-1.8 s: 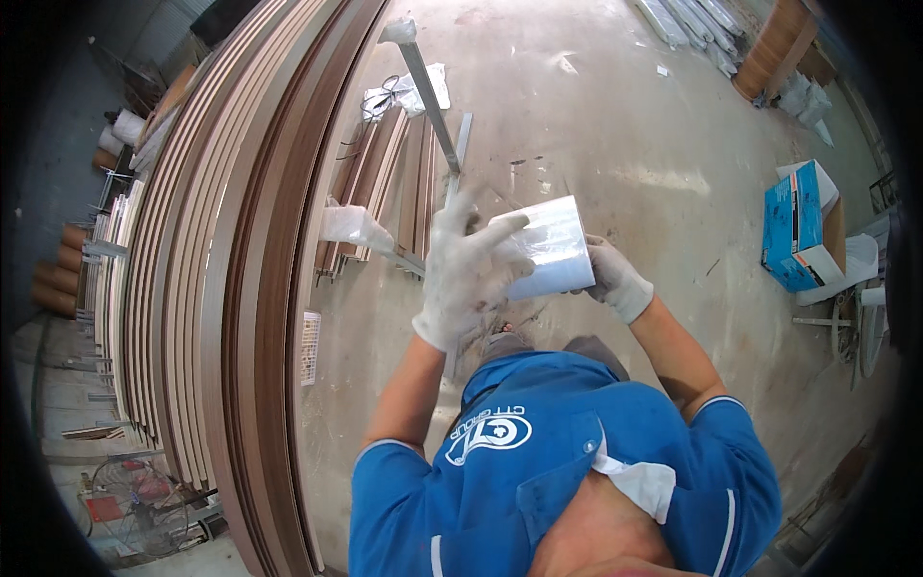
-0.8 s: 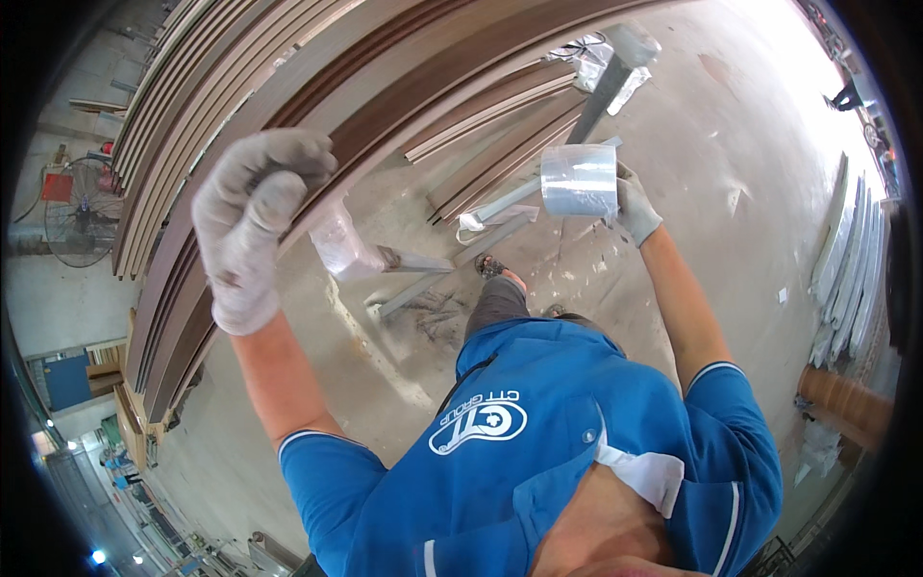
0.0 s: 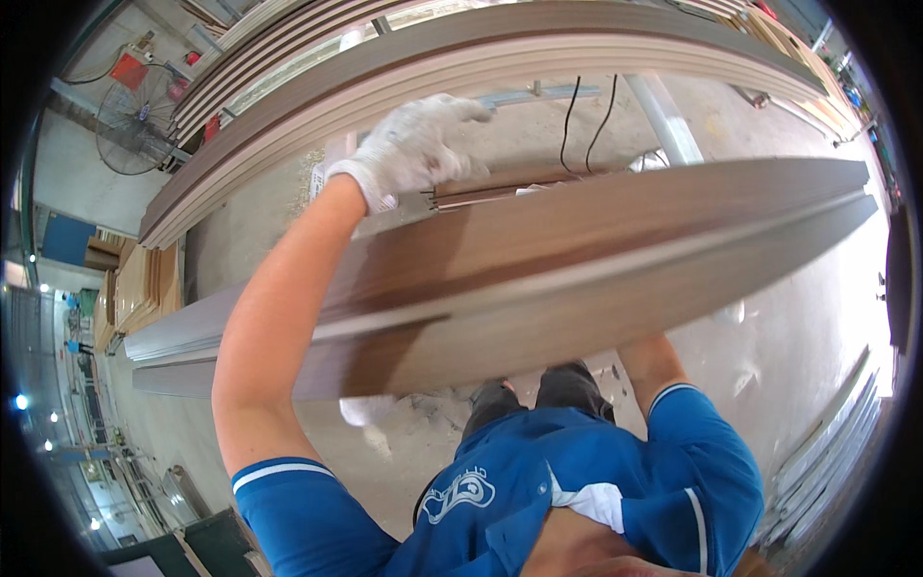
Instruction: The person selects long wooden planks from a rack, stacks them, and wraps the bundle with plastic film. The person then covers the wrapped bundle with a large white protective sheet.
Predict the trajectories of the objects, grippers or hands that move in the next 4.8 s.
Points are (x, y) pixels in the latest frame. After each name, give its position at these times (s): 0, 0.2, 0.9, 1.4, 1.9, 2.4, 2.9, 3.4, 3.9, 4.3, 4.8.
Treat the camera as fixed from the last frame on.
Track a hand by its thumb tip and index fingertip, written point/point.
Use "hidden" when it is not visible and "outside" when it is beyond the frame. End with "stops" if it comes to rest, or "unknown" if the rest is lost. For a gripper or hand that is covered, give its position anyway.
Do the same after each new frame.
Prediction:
roll of clear plastic stretch film: (556, 223) (545, 188) (552, 213) (577, 362) (631, 430) (554, 96) (580, 256) (582, 394) (503, 97) (539, 148) (617, 291)
left hand: (475, 172)/(485, 112) (520, 163)/(534, 109) (581, 77)/(586, 82) (602, 312)/(604, 310) (592, 303)/(602, 291) (604, 334)/(607, 319) (567, 332)/(549, 316) (563, 416)/(540, 382) (602, 425)/(587, 366) (552, 288)/(539, 279) (618, 400)/(515, 334)
right hand: (561, 219)/(547, 216) (557, 190)/(540, 190) (566, 201)/(550, 201) (585, 323)/(583, 302) (660, 408)/(651, 400) (552, 80)/(527, 86) (604, 209)/(589, 209) (559, 162)/(516, 149) (512, 78)/(484, 50) (592, 225)/(572, 224) (659, 191)/(667, 173)

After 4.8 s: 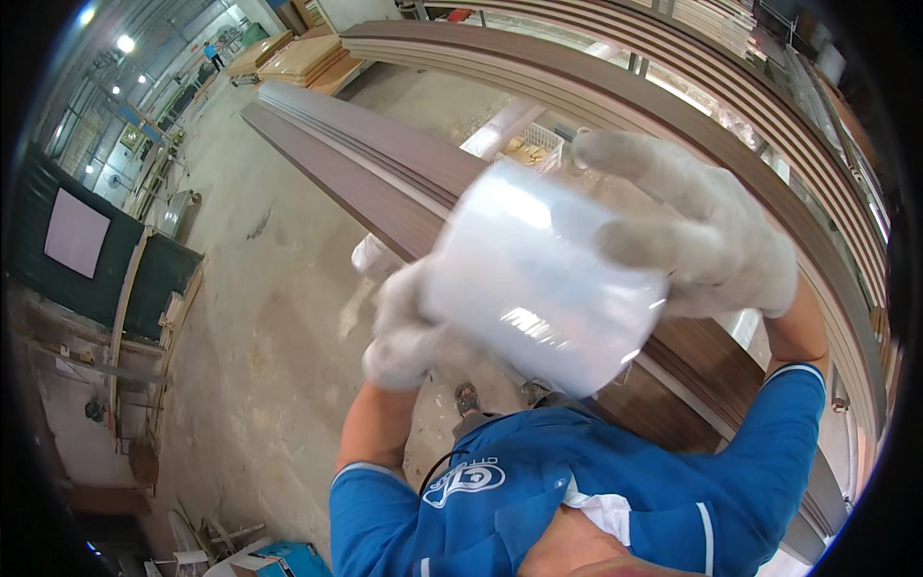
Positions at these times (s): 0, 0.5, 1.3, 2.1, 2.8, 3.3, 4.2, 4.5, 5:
roll of clear plastic stretch film: (545, 277) (635, 227) (716, 206) (666, 574) outside hidden (775, 548) hidden hidden
left hand: (484, 339)/(481, 261) (645, 269)/(636, 250) (669, 261)/(655, 185) outside/(696, 567) unknown
right hand: (635, 266)/(605, 210) (656, 243)/(631, 236) (747, 200)/(741, 155) (696, 547)/(712, 534) outside unknown

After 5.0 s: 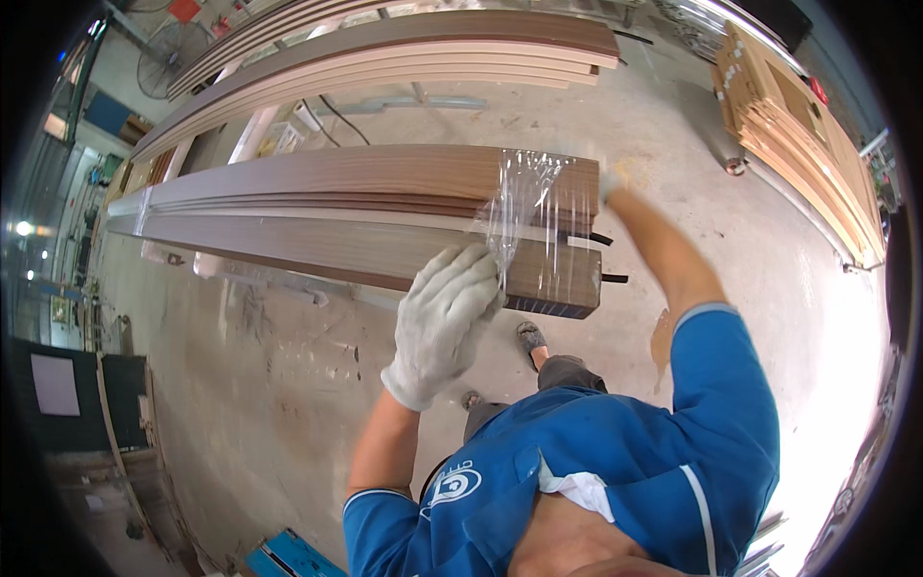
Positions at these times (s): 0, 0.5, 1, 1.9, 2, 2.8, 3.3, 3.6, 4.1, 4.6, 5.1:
roll of clear plastic stretch film: (503, 393) (516, 393) (521, 365) (527, 329) (526, 338) (587, 145) (539, 284) (458, 337) (234, 400) (149, 341) (144, 335)
left hand: (485, 301)/(486, 288) (505, 435)/(501, 388) (515, 299)/(489, 270) (514, 333)/(497, 313) (513, 351)/(497, 331) (571, 176)/(567, 158) (525, 196)/(508, 151) (312, 362)/(292, 340) (219, 415)/(229, 403) (136, 358)/(137, 354) (116, 343)/(115, 340)
right hand: (567, 157)/(557, 144) (561, 368)/(554, 332) (564, 197)/(559, 176) (556, 300)/(540, 289) (558, 317)/(542, 304) (590, 146)/(564, 140) (568, 255)/(551, 244) (472, 328)/(452, 311) (231, 379)/(219, 366) (160, 331)/(161, 330) (141, 327)/(142, 326)

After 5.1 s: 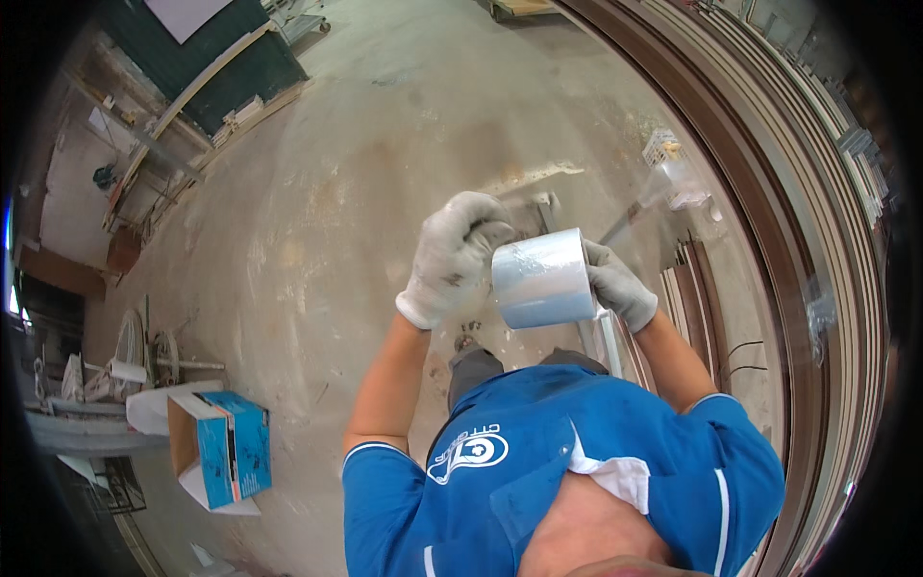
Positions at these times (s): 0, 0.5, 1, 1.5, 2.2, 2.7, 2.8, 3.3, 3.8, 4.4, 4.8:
roll of clear plastic stretch film: (544, 278) (508, 136) (486, 62) outside outside (484, 72) (501, 67) (561, 51) (569, 29) outside outside
left hand: (514, 238)/(507, 215) (480, 88)/(482, 85) outside outside outside outside outside outside outside stops
right hand: (565, 269)/(551, 249) (517, 126)/(510, 118) (497, 52)/(498, 50) outside outside (471, 62)/(458, 67) (502, 72)/(493, 80) (554, 46)/(552, 55) (563, 24)/(560, 30) outside outside

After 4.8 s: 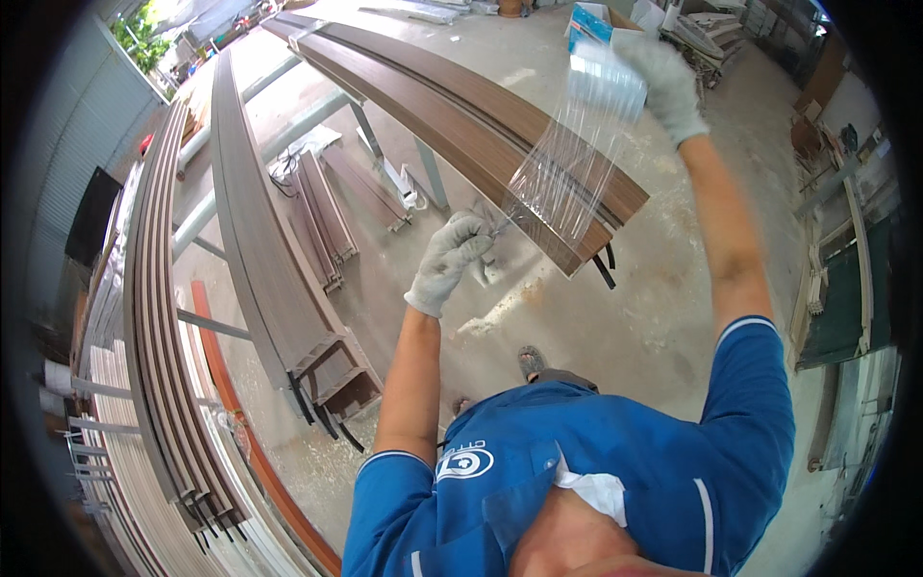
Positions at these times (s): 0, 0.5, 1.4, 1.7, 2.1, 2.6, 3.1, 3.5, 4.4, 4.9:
roll of clear plastic stretch film: (607, 81) (512, 270) (526, 274) (424, 267) (619, 101) (579, 253) (553, 323) (498, 291) (349, 285) (250, 414)
left hand: (488, 243)/(492, 236) (490, 245)/(486, 242) (506, 239)/(509, 244) (375, 234)/(396, 223) (586, 94)/(569, 60) (622, 182)/(606, 183) (595, 174)/(584, 135) (298, 376)/(260, 348) (246, 380)/(265, 362) (246, 381)/(266, 356)
right hand: (627, 74)/(612, 51) (561, 267)/(558, 231) (575, 252)/(569, 239) (641, 182)/(644, 155) (646, 111)/(631, 68) (604, 178)/(591, 170) (561, 298)/(555, 291) (509, 289)/(491, 296) (352, 318)/(335, 299) (239, 388)/(232, 368)

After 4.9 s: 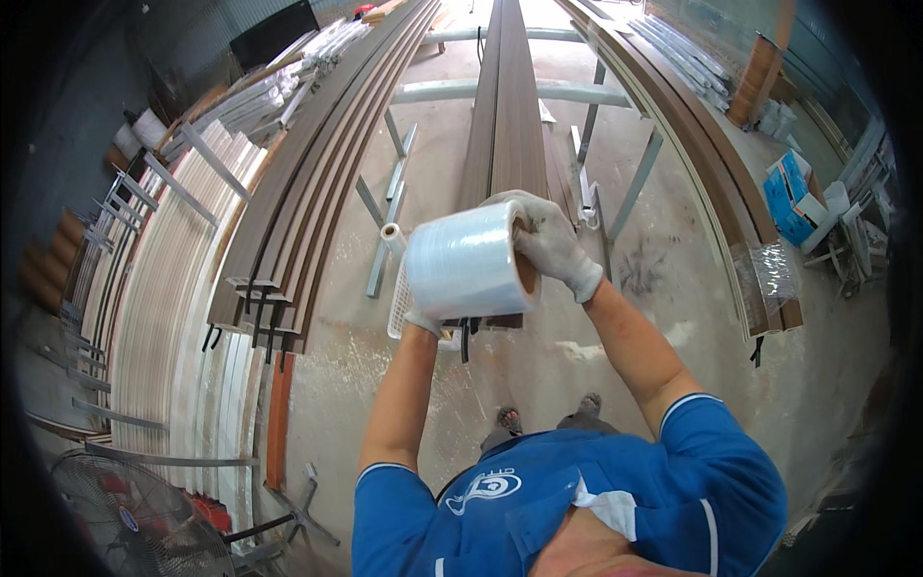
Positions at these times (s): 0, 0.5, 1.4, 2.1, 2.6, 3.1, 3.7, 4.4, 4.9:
roll of clear plastic stretch film: (469, 263) (512, 283) (448, 276) (596, 388) (661, 393) (688, 384) (711, 370) (782, 325) (770, 252)
left hand: (454, 236)/(473, 233) (471, 267)/(487, 255) (412, 267)/(426, 242) (497, 356)/(504, 363) (620, 355)/(619, 363) (690, 370)/(689, 370) (702, 358)/(702, 360) (778, 312)/(772, 317) (766, 248)/(761, 249)
right hand: (491, 233)/(487, 213) (529, 250)/(523, 238) (476, 243)/(474, 231) (615, 369)/(610, 362) (677, 382)/(668, 378) (700, 377)/(694, 377) (750, 380)/(743, 383) (805, 340)/(800, 343) (791, 255)/(785, 254)

